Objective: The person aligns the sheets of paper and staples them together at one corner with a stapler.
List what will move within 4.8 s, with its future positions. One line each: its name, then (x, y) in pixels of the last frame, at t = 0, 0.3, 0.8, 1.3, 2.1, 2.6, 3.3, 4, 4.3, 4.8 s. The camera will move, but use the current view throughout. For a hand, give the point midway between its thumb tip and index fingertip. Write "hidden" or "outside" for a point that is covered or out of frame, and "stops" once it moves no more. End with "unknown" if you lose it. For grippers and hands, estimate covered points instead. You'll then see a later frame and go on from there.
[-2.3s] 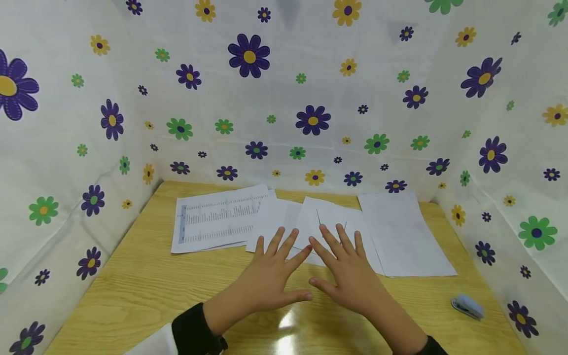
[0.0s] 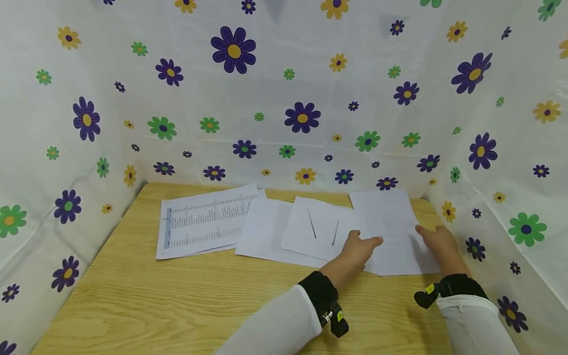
blank white paper sheet: (393, 232) (394, 232) (393, 234) (390, 231) (349, 219) (325, 230) (297, 269) (292, 281) stops
left hand: (357, 230) (357, 229) (359, 231) (357, 238) (305, 212) (279, 208) (251, 242) (249, 261) stops
right hand: (412, 225) (409, 227) (408, 228) (396, 224) (365, 210) (345, 219) (324, 251) (318, 265) stops

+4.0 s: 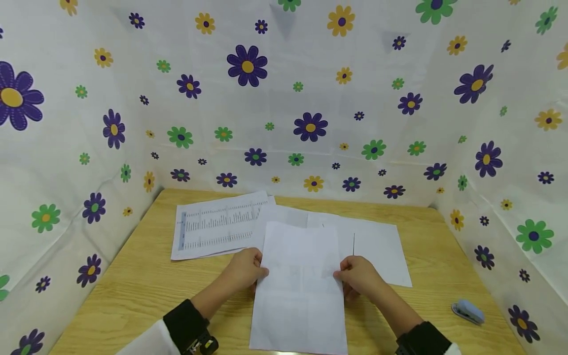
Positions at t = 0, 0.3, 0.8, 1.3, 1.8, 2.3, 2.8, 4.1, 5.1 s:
left hand: (258, 263) (258, 263) (259, 267) (258, 269) (257, 271) (258, 267) (278, 246) (303, 219) (299, 213)
right hand: (325, 268) (325, 269) (325, 269) (325, 270) (324, 271) (325, 270) (338, 255) (382, 250) (388, 243)

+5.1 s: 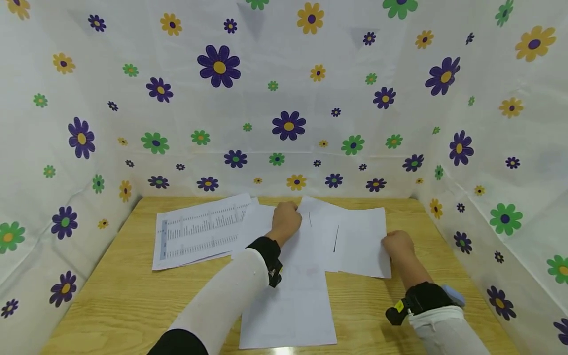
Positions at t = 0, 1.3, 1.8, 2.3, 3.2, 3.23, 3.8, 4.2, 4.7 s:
white sheet with two black lines: (342, 239) (356, 200) (357, 187) (341, 180) (329, 214) (329, 214) (313, 216) (299, 229) (289, 260)
left hand: (283, 212) (296, 198) (299, 193) (309, 197) (291, 206) (290, 207) (273, 211) (259, 222) (246, 254)
right hand: (372, 236) (387, 211) (383, 211) (359, 211) (350, 202) (349, 203) (334, 207) (320, 218) (311, 246)

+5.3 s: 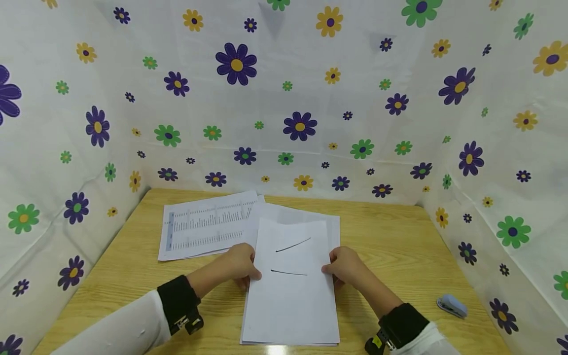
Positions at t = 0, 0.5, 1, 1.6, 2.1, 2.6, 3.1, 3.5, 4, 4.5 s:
left hand: (251, 268) (247, 269) (246, 268) (249, 268) (249, 259) (242, 222) (244, 215) (240, 211) (242, 215) (244, 213)
right hand: (314, 263) (316, 263) (316, 262) (316, 259) (318, 253) (335, 229) (335, 226) (333, 225) (328, 228) (327, 227)

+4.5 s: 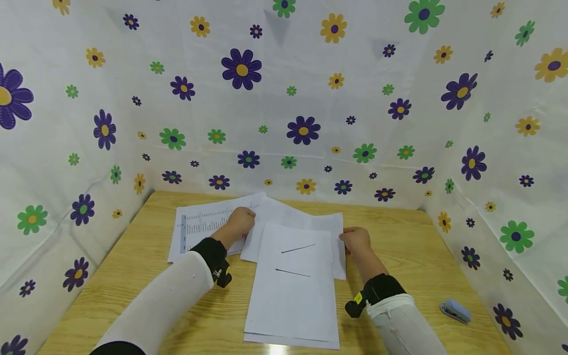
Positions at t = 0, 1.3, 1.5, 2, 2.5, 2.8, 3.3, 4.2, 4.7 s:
white sheet with faint gray blocks: (297, 220) (311, 198) (318, 186) (308, 168) (297, 177) (297, 196) (303, 211) (296, 256) (293, 272)
left hand: (247, 216) (252, 179) (251, 184) (270, 182) (261, 173) (263, 181) (271, 190) (260, 231) (255, 248)
right hand: (329, 230) (345, 197) (351, 195) (337, 196) (325, 204) (338, 192) (324, 202) (314, 242) (312, 258)

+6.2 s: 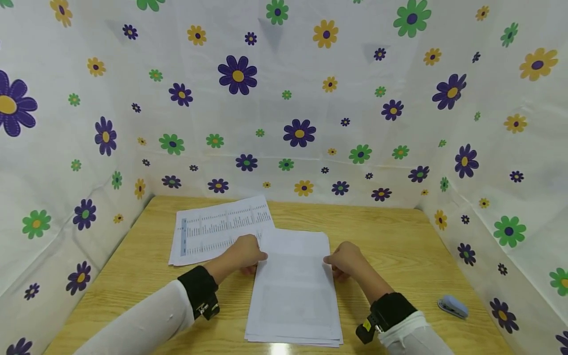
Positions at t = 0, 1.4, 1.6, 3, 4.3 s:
sheet with printed table: (222, 230) (210, 235) (205, 237) (207, 235) (201, 209)
left hand: (255, 253) (180, 234) (178, 233) unknown
right hand: (317, 257) (267, 211) (264, 213) stops

